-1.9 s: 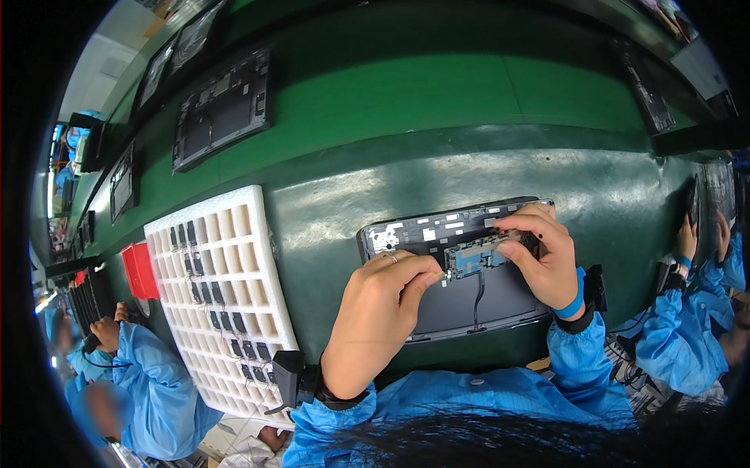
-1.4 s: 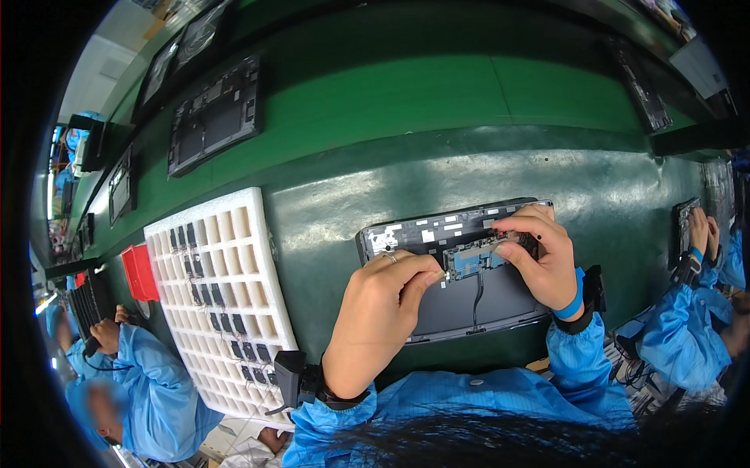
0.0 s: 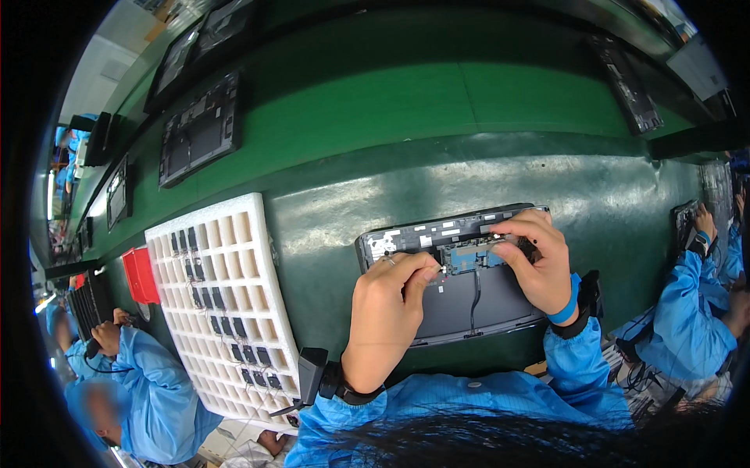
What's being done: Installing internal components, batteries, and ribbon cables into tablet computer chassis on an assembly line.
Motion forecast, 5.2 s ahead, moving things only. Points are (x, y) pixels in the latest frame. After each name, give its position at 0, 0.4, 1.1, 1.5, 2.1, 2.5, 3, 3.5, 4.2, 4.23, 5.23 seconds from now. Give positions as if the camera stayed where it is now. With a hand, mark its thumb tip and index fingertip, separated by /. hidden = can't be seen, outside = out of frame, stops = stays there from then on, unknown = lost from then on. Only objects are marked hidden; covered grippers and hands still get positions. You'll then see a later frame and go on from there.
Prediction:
tablet circuit board: (477, 254) (478, 251) (477, 252) (475, 253) (477, 253) (503, 250) (511, 260) (489, 252) (469, 244) (469, 244) (464, 248)
left hand: (429, 268)/(428, 263) (429, 265)/(429, 261) (430, 265)/(432, 258) (426, 264)/(427, 257) (428, 268)/(429, 262) (456, 272)/(449, 259) (470, 284)/(472, 273) (452, 272)/(442, 266) (429, 261)/(426, 229) (429, 261)/(426, 230) (478, 304)/(474, 256)
right hand: (494, 250)/(493, 232) (494, 247)/(494, 229) (494, 246)/(493, 232) (492, 245)/(493, 232) (493, 247)/(492, 235) (504, 258)/(549, 203) (526, 257)/(561, 218) (532, 250)/(534, 217) (516, 248)/(508, 213) (515, 249)/(508, 214) (507, 258)/(501, 229)

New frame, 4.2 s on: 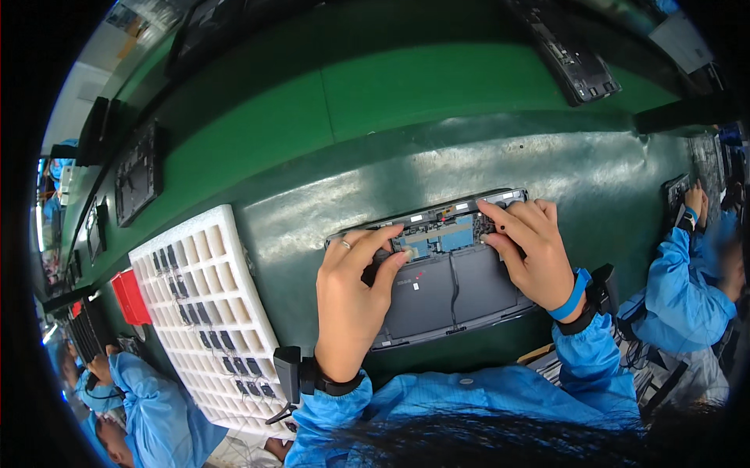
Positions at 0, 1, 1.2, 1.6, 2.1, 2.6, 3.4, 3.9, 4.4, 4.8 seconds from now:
open tablet chassis: (436, 271) (436, 271) (436, 271) (436, 271) (436, 271) (436, 271) (436, 271) (442, 272) (359, 136) (303, 60)
open tablet chassis: (565, 49) (565, 49) (565, 49) (565, 49) (565, 49) (565, 49) (565, 49) (506, 33) (495, 27) (548, 143)
tablet circuit board: (443, 238) (438, 241) (436, 245) (437, 246) (436, 243) (436, 243) (440, 250) (437, 235) (346, 108) (295, 35)
tablet circuit board: hidden (519, 33) (519, 33) (519, 33) (519, 33) (519, 33) (519, 33) (490, 36) (470, 27) (537, 176)
left hand: (402, 259)/(395, 227) (459, 297)/(449, 249) (457, 300)/(446, 249) (454, 300)/(445, 255) (409, 298)/(436, 240) (418, 304)/(445, 255) (444, 300)/(457, 264) (494, 348)/(508, 304) (389, 184)/(420, 139) (321, 101)/(342, 63)
right hand: (493, 238)/(481, 203) (485, 248)/(476, 218) (469, 228)/(468, 192) (476, 211)/(469, 194) (467, 265)/(487, 256) (488, 287)/(503, 258) (490, 251)/(494, 197) (550, 70)/(588, 72) (548, 43)/(542, 45) (611, 163)/(598, 139)

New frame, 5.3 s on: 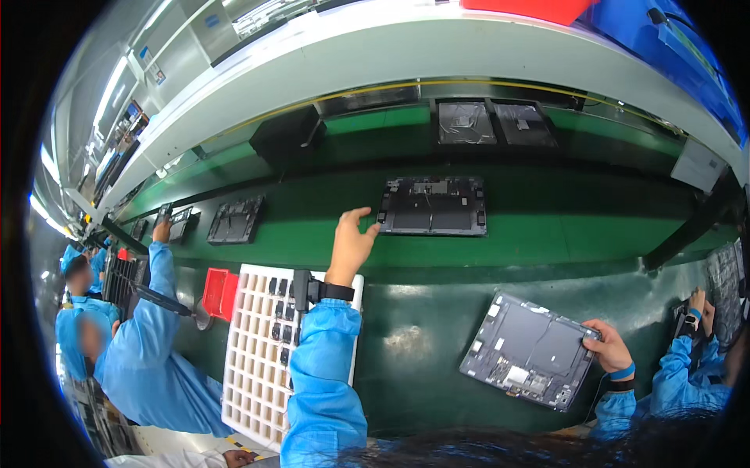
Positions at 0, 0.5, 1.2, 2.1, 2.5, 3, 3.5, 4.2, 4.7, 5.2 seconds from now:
open tablet chassis: (431, 206) (428, 209) (421, 210) (358, 213) stops
open tablet chassis: (530, 351) (520, 362) (533, 368) (505, 355) (494, 344) stops
tablet circuit board: (431, 187) (425, 190) (422, 191) (358, 199) stops
tablet circuit board: (527, 380) (515, 388) (526, 392) (506, 382) (498, 371) stops
small black speaker module: hidden hidden hidden hidden hidden hidden (293, 308) (398, 324) (397, 321) (405, 331)
left hand: (378, 226)/(367, 209) (388, 210)/(364, 202) (394, 207)/(399, 192) (417, 319)/(434, 300) outside (298, 330)/(292, 318) (279, 315)/(276, 307) (395, 319)/(398, 311) (392, 333)/(388, 315) (374, 324)/(373, 305)
right hand: (584, 343)/(582, 327) (569, 352)/(566, 337) (582, 365)/(581, 352) (551, 337)/(554, 322) (553, 315)/(553, 299) (579, 323)/(578, 309) (584, 323)/(581, 311) (557, 359)/(555, 342) (563, 365)/(559, 351) (575, 361)/(570, 349)

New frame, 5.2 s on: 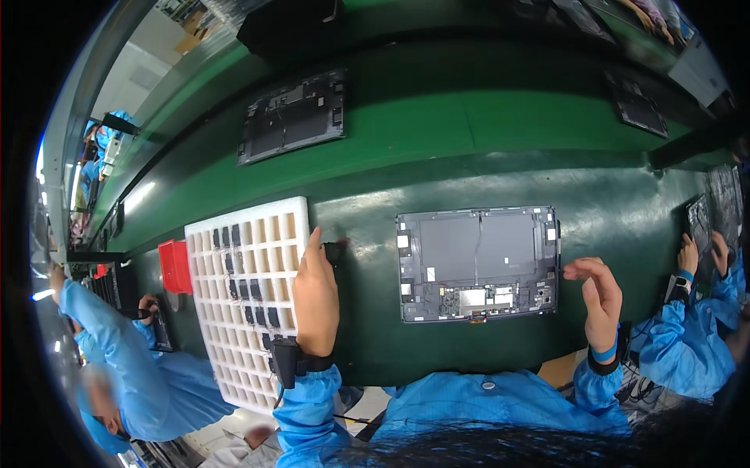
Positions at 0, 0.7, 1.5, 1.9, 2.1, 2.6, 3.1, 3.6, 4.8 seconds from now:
open tablet chassis: (477, 264) (500, 255) (497, 273) (501, 265) stops
tablet circuit board: (484, 300) (499, 291) (500, 243) (510, 234) (510, 234) (510, 234) (510, 234) (500, 236) (510, 247)
small black speaker module: hidden hidden hidden (434, 320) (446, 321) (454, 311) (447, 322) (422, 265) hidden
left hand: (323, 255)/(316, 232) (449, 335)/(449, 299) (409, 293)/(415, 282) (462, 301)/(468, 278) (467, 305)/(470, 283) (492, 304)/(493, 295) (484, 306)/(483, 295) (444, 249)/(443, 250) (467, 257)/(469, 254)
right hand: (583, 282)/(574, 264) (553, 255)/(567, 234) (558, 292)/(567, 266) (503, 307)/(496, 288) (491, 319)/(486, 303) (506, 304)/(494, 291) (504, 299)/(504, 293) (513, 224)/(520, 200) (512, 252)/(514, 236)

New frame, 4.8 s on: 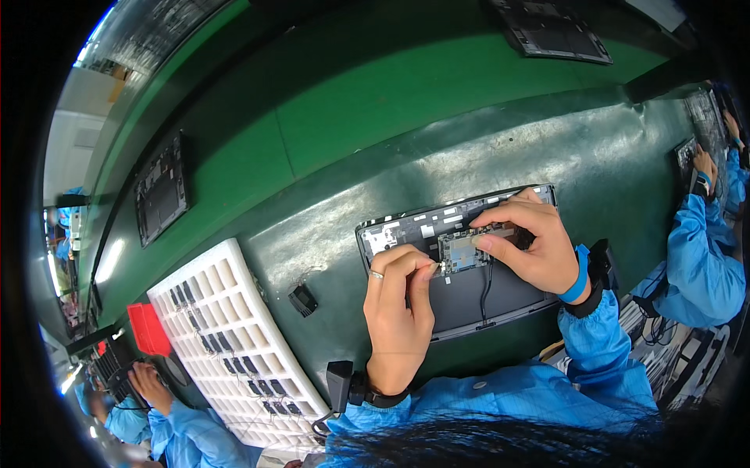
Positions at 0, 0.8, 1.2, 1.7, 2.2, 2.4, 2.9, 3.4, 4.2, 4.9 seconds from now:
tablet circuit board: (473, 249) (477, 247) (473, 246) (499, 246) (490, 243) (483, 236) (472, 251) (469, 251) (473, 249) (477, 250)
left hand: (425, 263)/(425, 261) (432, 266)/(437, 255) (430, 262)/(432, 253) (454, 271)/(455, 256) (447, 267)/(442, 243) (445, 269)/(437, 238) (437, 277)/(433, 248) (436, 289)/(458, 259) (475, 301)/(469, 271) (462, 277)/(463, 254)
right hand: (480, 243)/(479, 224) (484, 245)/(483, 227) (479, 242)/(478, 227) (502, 248)/(529, 192) (530, 231)/(534, 193) (519, 234)/(515, 195) (510, 239)/(502, 202) (513, 244)/(502, 216) (496, 223)/(501, 212) (500, 232)/(497, 220)

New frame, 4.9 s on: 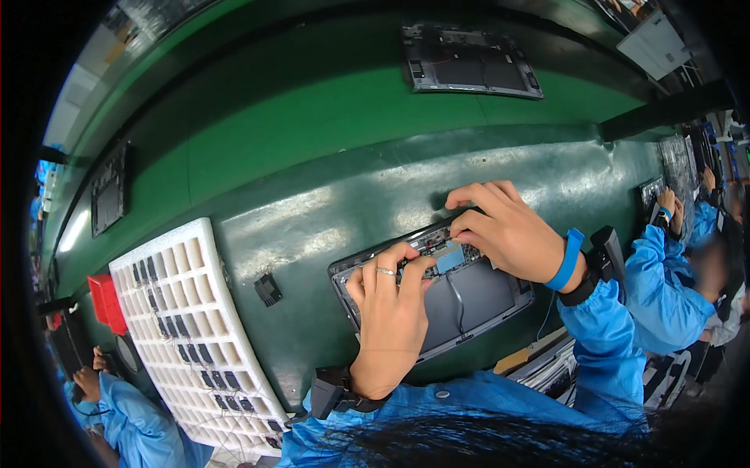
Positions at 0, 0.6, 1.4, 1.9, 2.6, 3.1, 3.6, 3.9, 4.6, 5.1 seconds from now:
open tablet chassis: (471, 61) (471, 61) (471, 61) (471, 61) (471, 61) (471, 61) (471, 61) (471, 61) (351, 59) (316, 51)
tablet circuit board: (441, 259) (448, 257) (435, 248) (436, 245) (439, 229) (436, 220) (437, 207) (375, 257) stops
left hand: (424, 284)/(427, 261) (423, 283)/(421, 258) (443, 317)/(429, 276) (426, 324)/(432, 282) (431, 326)/(429, 291) (436, 327)/(431, 299) (462, 319)/(437, 282) (483, 360)/(476, 305) (428, 295)/(455, 254) (326, 127)/(306, 111)
right hand: (463, 244)/(462, 232) (465, 229)/(471, 225) (471, 249)/(470, 222) (459, 305)/(475, 297) (490, 277)/(491, 261) (486, 261)/(494, 203) (470, 246)/(475, 217) (511, 94)/(503, 102) (420, 69)/(430, 68) (379, 55)/(395, 57)

